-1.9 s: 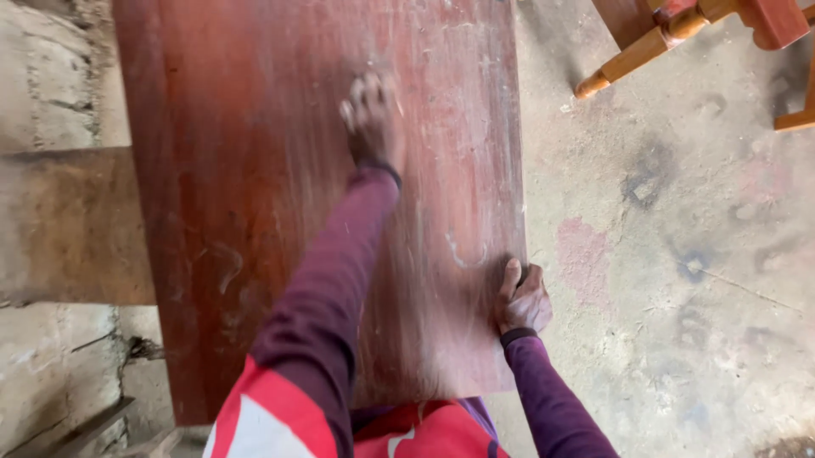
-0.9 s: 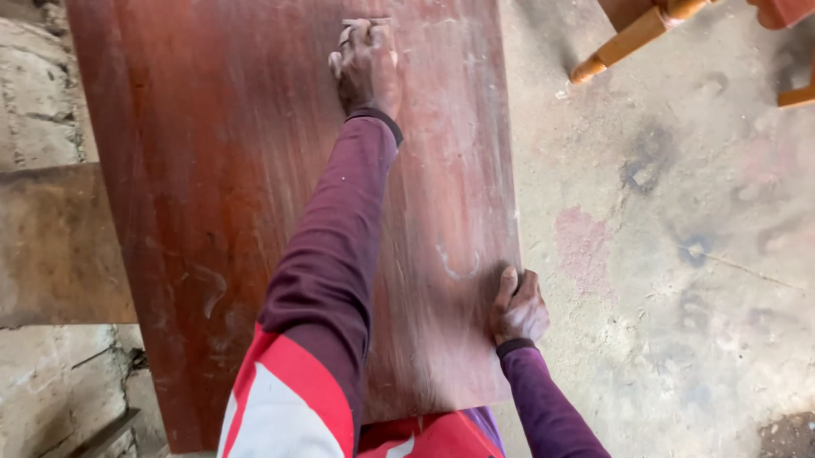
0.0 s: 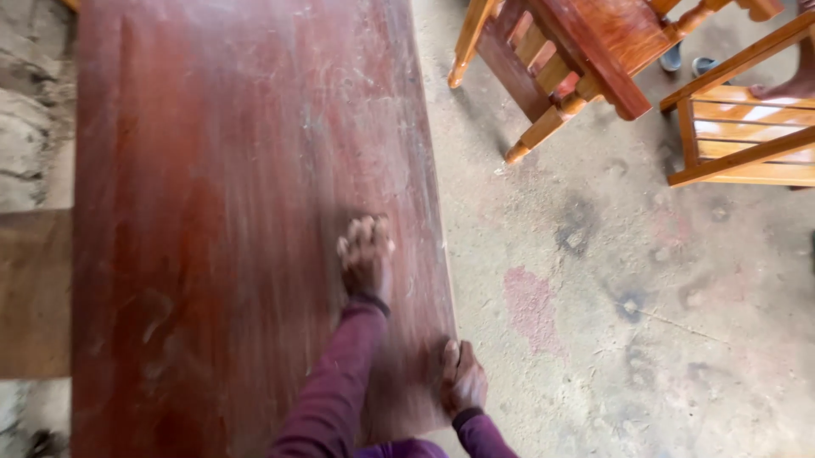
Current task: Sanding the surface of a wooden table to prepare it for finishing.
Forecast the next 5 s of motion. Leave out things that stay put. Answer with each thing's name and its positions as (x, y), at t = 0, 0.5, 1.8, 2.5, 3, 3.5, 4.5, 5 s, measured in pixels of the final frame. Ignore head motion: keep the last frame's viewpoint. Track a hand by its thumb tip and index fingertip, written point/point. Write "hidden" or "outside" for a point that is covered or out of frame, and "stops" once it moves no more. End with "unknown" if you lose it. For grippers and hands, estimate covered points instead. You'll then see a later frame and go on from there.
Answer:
folded piece of sandpaper: (365, 233) (357, 124) (368, 153) (389, 286) (379, 199) (375, 275) (359, 261) (370, 288)
left hand: (386, 242)/(381, 223) (382, 134)/(377, 115) (387, 163)/(382, 149) (417, 291)/(405, 266) (403, 208)/(393, 187) (398, 277)/(388, 264) (417, 255)/(395, 233) (406, 286)/(405, 267)
right hand: (452, 346)/(452, 357) (443, 341)/(458, 338) (444, 351)/(457, 346) stops

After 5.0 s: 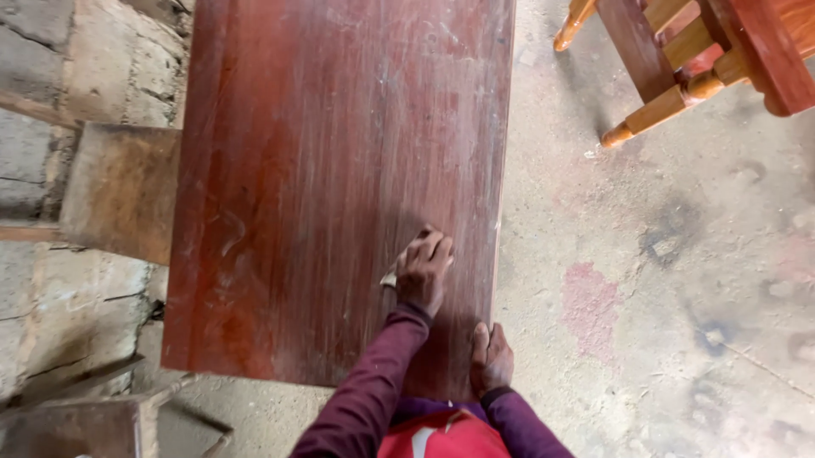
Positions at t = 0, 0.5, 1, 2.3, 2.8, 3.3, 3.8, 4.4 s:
folded piece of sandpaper: (410, 257) (430, 56) (429, 289) (429, 310) (454, 83) (453, 298) (479, 90) (434, 249)
left hand: (445, 263)/(448, 244) (460, 44)/(459, 32) (452, 297)/(445, 271) (449, 312)/(438, 289) (478, 85)/(471, 79) (474, 302)/(469, 280) (496, 94)/(493, 84) (457, 253)/(453, 226)

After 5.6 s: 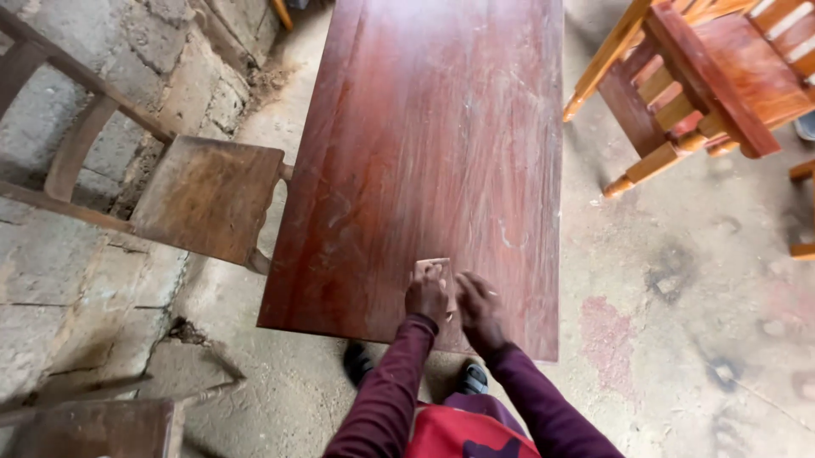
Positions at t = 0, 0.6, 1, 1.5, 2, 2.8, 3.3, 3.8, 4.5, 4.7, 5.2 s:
folded piece of sandpaper: (434, 277) (406, 307) (414, 291) (444, 165) (458, 127) (482, 121) (457, 176) (454, 190) (402, 269) (371, 297) (433, 87)
left hand: (443, 281)/(440, 267) (269, 271)/(272, 263) (292, 199)/(280, 195) (303, 181)/(290, 189) (305, 179)/(292, 186) (303, 182)/(290, 189) (305, 181)/(294, 190) stops
right hand: (467, 291)/(469, 272) (403, 318)/(412, 292) (409, 294)/(430, 276) (446, 169)/(459, 146) (460, 128)/(471, 110) (481, 116)/(484, 99) (451, 187)/(452, 163) (456, 189)/(457, 169) (394, 280)/(396, 258) (369, 295)/(371, 273) (429, 79)/(431, 73)

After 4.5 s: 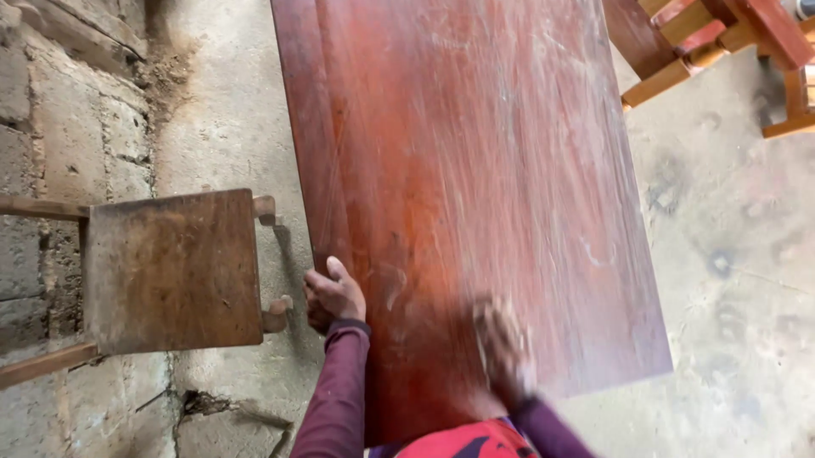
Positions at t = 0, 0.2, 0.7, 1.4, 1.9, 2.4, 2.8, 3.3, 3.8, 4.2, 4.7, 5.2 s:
folded piece of sandpaper: (490, 333) (475, 386) (427, 68) (457, 373) (412, 103) (490, 417) (437, 182) (494, 375) (486, 210) (464, 146) (486, 305) (429, 82)
right hand: (484, 347)/(480, 324) (469, 381)/(463, 356) (421, 58)/(419, 48) (456, 366)/(450, 336) (412, 103)/(409, 75) (486, 412)/(484, 388) (444, 193)/(430, 156) (493, 366)/(487, 342) (482, 209)/(473, 180) (469, 156)/(464, 121) (487, 311)/(482, 282) (434, 78)/(432, 59)

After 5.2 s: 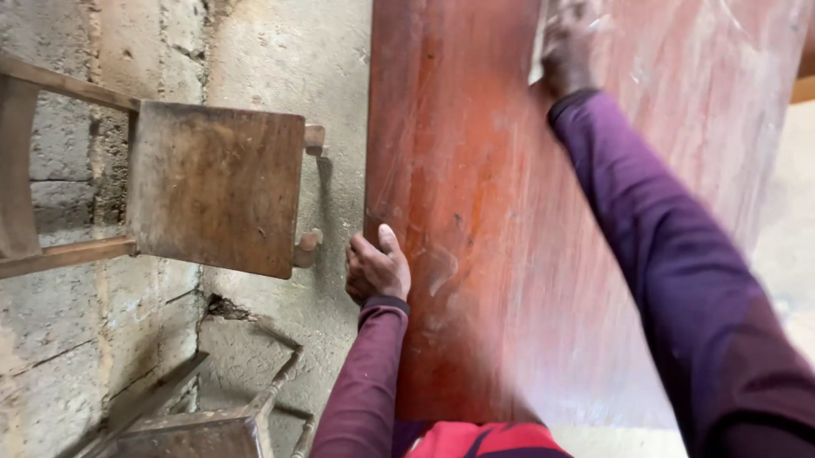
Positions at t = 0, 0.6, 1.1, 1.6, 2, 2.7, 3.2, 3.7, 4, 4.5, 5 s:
folded piece of sandpaper: (546, 38) (499, 285) (505, 10) (472, 397) (471, 61) (471, 381) (468, 92) (495, 387) (517, 150) (506, 290) (501, 240)
left hand: (383, 228)/(361, 236) (381, 225)/(359, 232) (380, 222)/(357, 230) (378, 229)/(356, 240) (382, 223)/(359, 232) (373, 226)/(349, 238) stops
right hand: (555, 34)/(560, 8) (496, 287)/(497, 252) (515, 9)/outside (470, 388)/(469, 363) (472, 54)/(471, 43) (471, 378)/(466, 346) (470, 82)/(479, 55) (496, 384)/(497, 354) (517, 155)/(528, 113) (511, 288)/(511, 253) (501, 238)/(504, 203)

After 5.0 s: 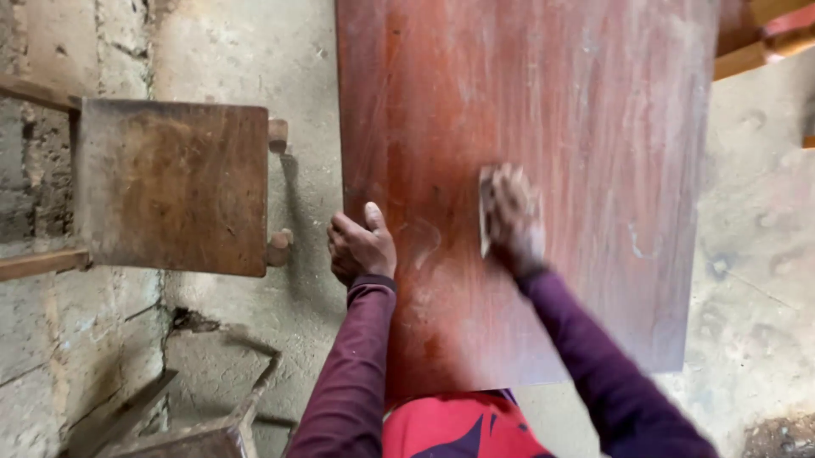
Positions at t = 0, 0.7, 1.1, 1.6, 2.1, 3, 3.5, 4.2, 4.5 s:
folded piece of sandpaper: (493, 207) (469, 344) (457, 230) (449, 80) (429, 314) (447, 379) (417, 18) (453, 350) (446, 94)
left hand: (369, 201)/(344, 215) (364, 214)/(341, 225) (367, 253)/(341, 258) (367, 256)/(344, 264) (363, 252)/(339, 263) (360, 253)/(340, 267) (366, 256)/(339, 260) stops
right hand: (493, 206)/(494, 172) (467, 344)/(468, 313) (453, 234)/(456, 197) (447, 85)/(451, 44) (428, 313)/(430, 282) (440, 379)/(441, 352) (416, 18)/outside (451, 347)/(450, 317) (447, 107)/(447, 58)

